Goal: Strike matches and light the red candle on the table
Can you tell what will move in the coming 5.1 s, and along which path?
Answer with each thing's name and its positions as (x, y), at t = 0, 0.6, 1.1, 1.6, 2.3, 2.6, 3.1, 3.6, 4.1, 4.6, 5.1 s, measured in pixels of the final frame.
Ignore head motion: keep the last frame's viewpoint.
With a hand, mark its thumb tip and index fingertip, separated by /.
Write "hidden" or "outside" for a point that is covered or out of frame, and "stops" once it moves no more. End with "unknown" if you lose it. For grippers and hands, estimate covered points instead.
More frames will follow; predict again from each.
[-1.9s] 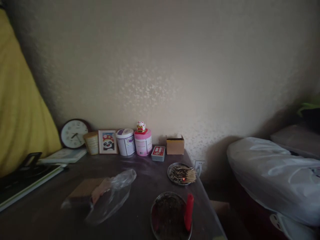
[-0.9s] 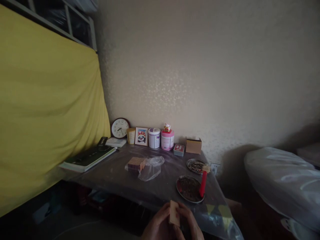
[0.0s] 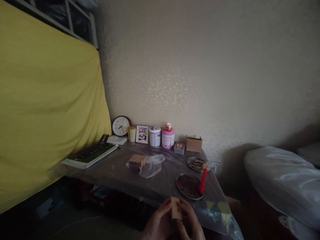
small brown matchbox: (176, 208) (178, 209) (177, 213) (180, 222) (175, 224) (176, 229) (175, 229) (175, 227) (173, 229) (173, 233) (175, 235)
left hand: (172, 203)/(176, 202) (175, 207)/(180, 202) (172, 205)/(180, 205) (175, 213)/(183, 210) (175, 219)/(183, 214) (177, 222)/(186, 219) (176, 224)/(185, 225) (174, 221)/(184, 218) (173, 222)/(182, 222) (174, 225)/(183, 223) (176, 228)/(184, 233)
right hand: (179, 219)/(178, 205) (180, 220)/(180, 202) (187, 212)/(184, 209) (190, 211)/(189, 214) (186, 215)/(184, 220) (185, 219)/(181, 221) (184, 222)/(180, 226) (187, 216)/(183, 219) (185, 223)/(182, 226) (187, 227)/(180, 228) (186, 230)/(180, 232)

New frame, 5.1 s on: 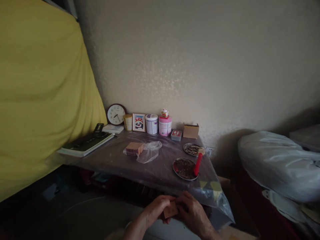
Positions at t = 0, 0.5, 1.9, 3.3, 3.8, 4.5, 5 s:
small brown matchbox: (170, 210) (171, 211) (171, 212) (169, 191) (168, 189) (171, 190) (173, 190)
wooden matchstick: hidden hidden hidden (168, 201) (170, 200) (178, 194) (182, 192)
left hand: (172, 204)/(179, 208) (173, 204)/(178, 210) (172, 206)/(180, 209) (166, 187)/(169, 176) (166, 187)/(169, 176) (169, 185)/(170, 183) (169, 184)/(170, 185)
right hand: (181, 206)/(176, 207) (181, 205)/(177, 210) (181, 206)/(179, 210) (171, 201)/(169, 204) (171, 200)/(170, 203) (178, 195)/(179, 196) (182, 195)/(184, 194)

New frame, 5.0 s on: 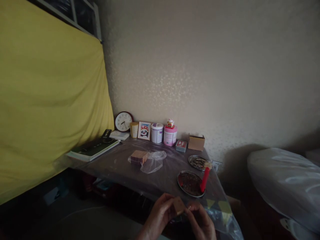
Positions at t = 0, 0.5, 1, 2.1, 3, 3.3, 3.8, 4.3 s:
wooden matchstick: (187, 210) (188, 209) (188, 207) (196, 204) (192, 205) (192, 201) (189, 203) (194, 198)
left hand: (174, 199)/(174, 200) (174, 199)/(175, 199) (181, 209)/(181, 202) (181, 209)/(183, 202) (181, 206)/(186, 202) (180, 206)/(185, 202) (180, 205)/(185, 201) (180, 201)/(184, 198)
right hand: (187, 213)/(189, 212) (187, 212)/(189, 213) (187, 211)/(189, 210) (199, 205)/(197, 200) (196, 208)/(193, 204) (197, 207)/(194, 201) (194, 208)/(190, 204) (199, 205)/(195, 201)

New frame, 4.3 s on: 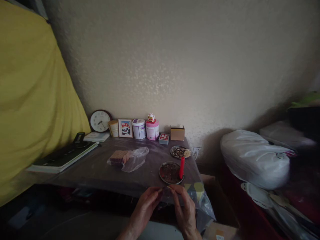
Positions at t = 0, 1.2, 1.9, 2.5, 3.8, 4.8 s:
wooden matchstick: (170, 187) (173, 186) (165, 194) (165, 193) (178, 184) (170, 189)
right hand: (174, 193)/(170, 190) (178, 190)/(176, 188) (169, 197)/(165, 194) (170, 198)/(166, 194) (183, 189)/(180, 185) (176, 198)/(171, 194)

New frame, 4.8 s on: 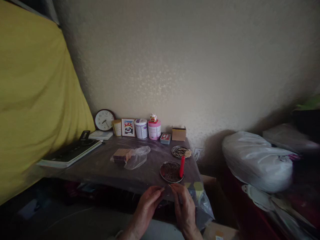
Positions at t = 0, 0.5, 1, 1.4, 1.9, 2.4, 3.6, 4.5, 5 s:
small brown matchbox: (160, 191) (157, 190) (145, 189) (143, 189) (143, 190) (143, 190) (143, 190) hidden hidden
wooden matchstick: (170, 185) (179, 180) (185, 179) (184, 175) (186, 167) (188, 157) (188, 156) (190, 155) hidden
left hand: (160, 190)/(163, 188) (155, 190)/(157, 188) (141, 190)/(143, 188) (138, 191)/(142, 188) stops
right hand: (175, 194)/(170, 190) (184, 184)/(183, 183) (190, 182)/(188, 182) (190, 178)/(189, 179) (191, 169)/(190, 170) (193, 159)/(192, 160) (192, 158)/(191, 159) (193, 154)/(194, 153) (193, 176)/(192, 179)

